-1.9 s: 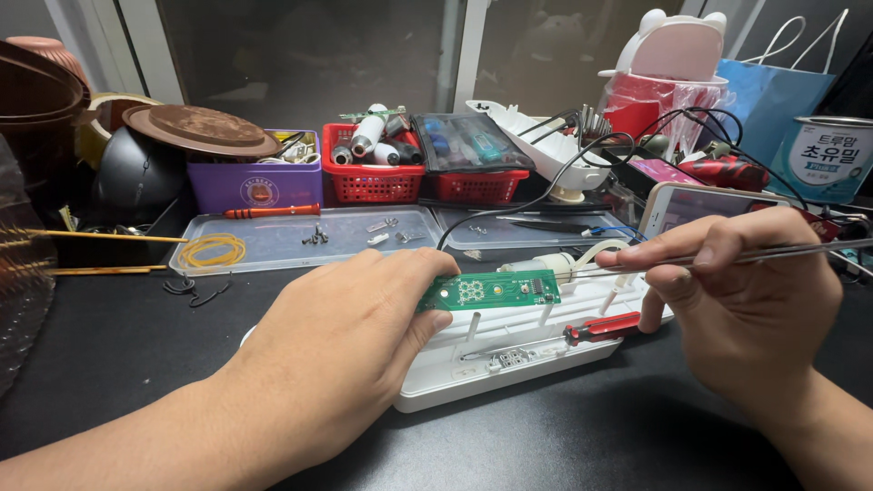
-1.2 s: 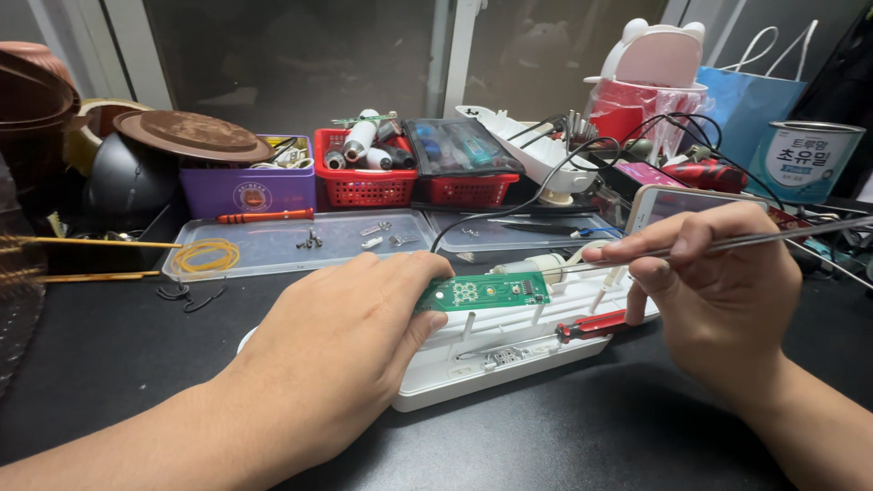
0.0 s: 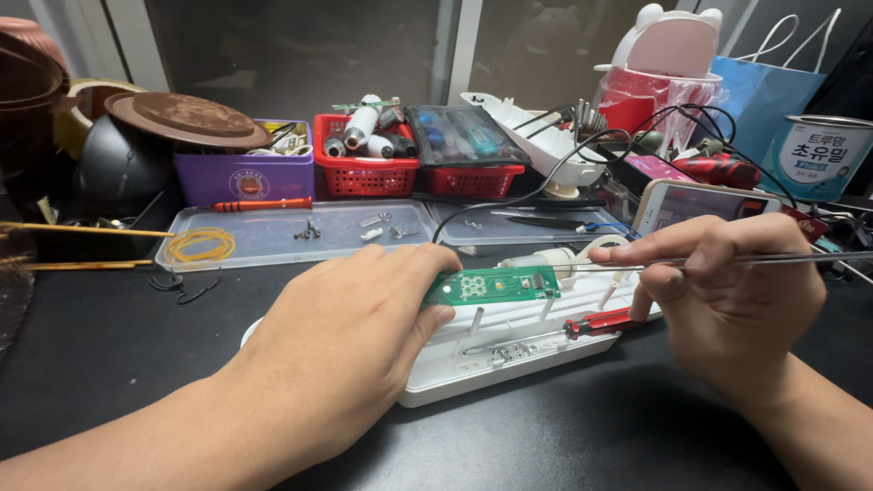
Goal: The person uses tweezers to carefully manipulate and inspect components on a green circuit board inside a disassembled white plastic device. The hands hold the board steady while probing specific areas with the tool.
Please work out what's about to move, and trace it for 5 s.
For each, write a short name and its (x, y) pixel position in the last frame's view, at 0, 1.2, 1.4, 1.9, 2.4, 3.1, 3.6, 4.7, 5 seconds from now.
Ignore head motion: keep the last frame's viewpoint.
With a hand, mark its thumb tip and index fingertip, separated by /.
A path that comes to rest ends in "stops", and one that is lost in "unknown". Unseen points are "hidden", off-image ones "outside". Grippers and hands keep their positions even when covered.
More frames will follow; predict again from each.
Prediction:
long metal tweezers: (712, 262) (693, 265) (693, 267) (693, 263) (714, 259) (724, 251) (742, 256) (710, 270) (705, 266)
right hand: (661, 275)/(707, 259) (663, 261)/(725, 261) (663, 264)/(721, 264) (653, 264)/(703, 260) (662, 261)/(717, 254) (654, 247)/(712, 251) (663, 247)/(717, 253) (671, 276)/(723, 265) (688, 262)/(737, 257)

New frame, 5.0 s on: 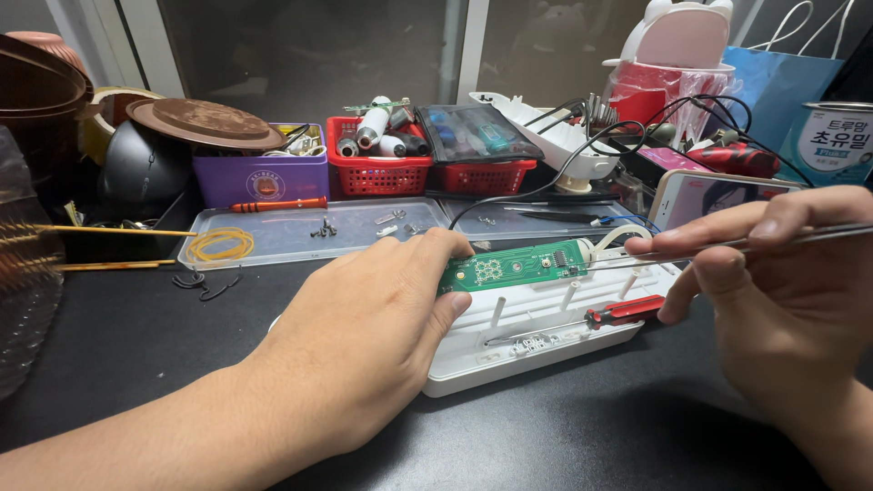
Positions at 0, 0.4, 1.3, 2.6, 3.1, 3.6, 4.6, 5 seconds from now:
green circuit board: (503, 269) (503, 268) (505, 276) (504, 277) (507, 288) (507, 289) (492, 266) (494, 268)
long metal tweezers: (737, 245) (733, 245) (732, 252) hidden hidden (662, 252) (666, 234) (666, 238)
left hand: (463, 300)/(460, 260) (463, 301)/(460, 259) (464, 307)/(462, 263) (463, 306)/(456, 270) (465, 316)/(462, 274) (468, 318)/(464, 277) (456, 298)/(455, 263) (454, 299)/(453, 263)

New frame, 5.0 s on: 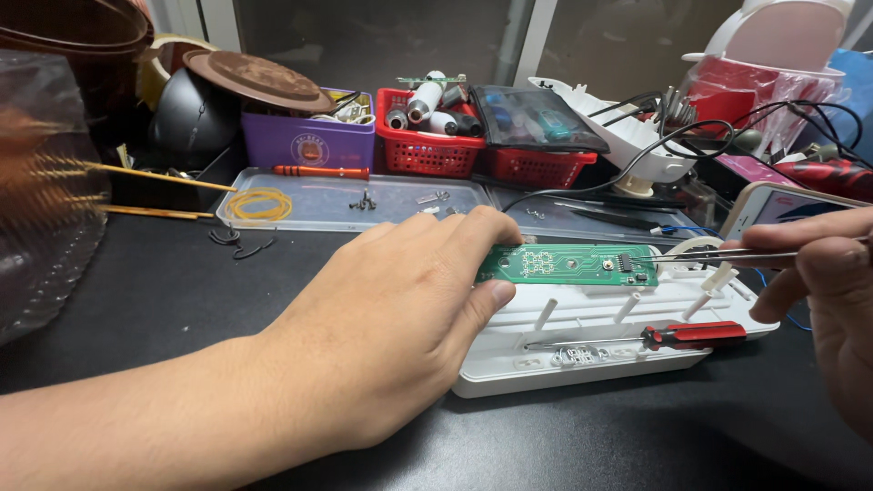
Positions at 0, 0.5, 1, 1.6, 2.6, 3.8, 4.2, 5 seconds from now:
green circuit board: (557, 263) (557, 271) (564, 275) stops
long metal tweezers: (764, 254) (775, 271) (790, 278) (794, 283) (794, 285) (791, 279) stops
left hand: (506, 293)/(507, 252) (508, 298)/(511, 259) (511, 306)/(518, 258) stops
right hand: (824, 240)/(769, 245) (834, 240)/(827, 262) (853, 256)/(833, 271) (859, 268)/(794, 276) (848, 268)/(794, 276) (865, 259)/(845, 293) (865, 263)/(847, 286) (850, 260)/(786, 262)

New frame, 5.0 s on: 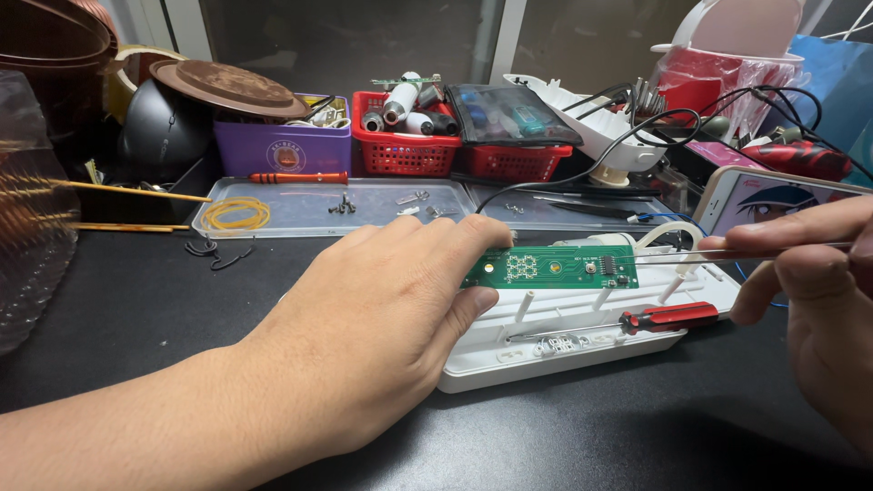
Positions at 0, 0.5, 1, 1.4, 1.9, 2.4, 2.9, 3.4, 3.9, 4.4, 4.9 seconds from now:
right hand: (806, 236)/(750, 242) (801, 243)/(751, 258) (809, 254)/(757, 255) (820, 248)/(765, 259) (826, 250)/(770, 256) (827, 243)/(765, 244) (817, 233)/(758, 246) (813, 231)/(809, 239) (788, 240)/(769, 256) (767, 251)/(732, 258) (788, 257)/(749, 260)

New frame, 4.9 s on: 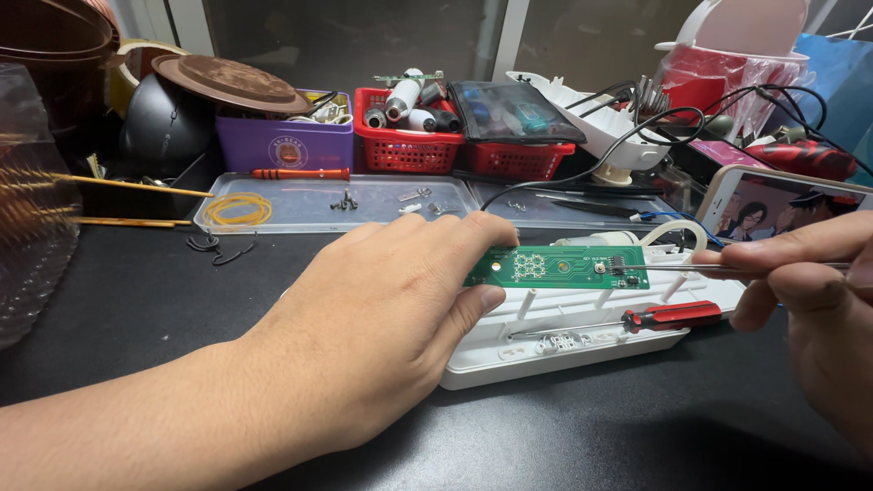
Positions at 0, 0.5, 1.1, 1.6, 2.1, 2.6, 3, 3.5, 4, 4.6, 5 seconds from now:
green circuit board: (547, 267) (546, 268) (556, 268) (571, 253) (576, 253) (578, 248) (584, 250) (576, 253) (576, 253) (578, 257) (580, 261)
long metal tweezers: (750, 267) (744, 265) (748, 266) (758, 243) (763, 246) (765, 236) (767, 238) (759, 245) (760, 245) (747, 259) (742, 268)
right hand: (793, 256)/(754, 259) (778, 258)/(812, 253) (791, 245)/(744, 255) (828, 236)/(768, 234) (842, 248)/(791, 246) (850, 239)/(797, 235) (852, 236)/(788, 224) (835, 245)/(803, 250) (843, 250)/(805, 247) (799, 231)/(749, 254) (759, 261)/(800, 266)

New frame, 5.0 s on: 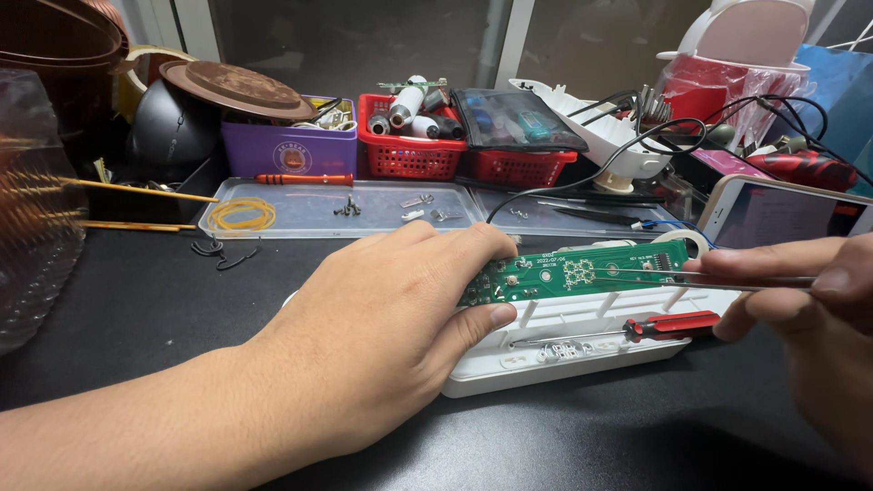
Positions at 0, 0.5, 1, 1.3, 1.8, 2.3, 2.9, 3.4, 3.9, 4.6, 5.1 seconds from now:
long metal tweezers: (743, 280) (742, 284) (741, 279) (742, 277) (739, 277) (739, 280) (705, 323) (710, 310) (713, 310) (714, 313) (712, 317)
right hand: (761, 272)/(801, 279) (756, 271)/(797, 290) (762, 267)/(791, 310) (782, 261)/(787, 288) (774, 269)/(818, 272) (768, 272)/(807, 281) (684, 328)/(744, 317) (697, 306)/(755, 300) (699, 303)/(759, 314) (715, 314)/(735, 355) (703, 305)/(755, 329)

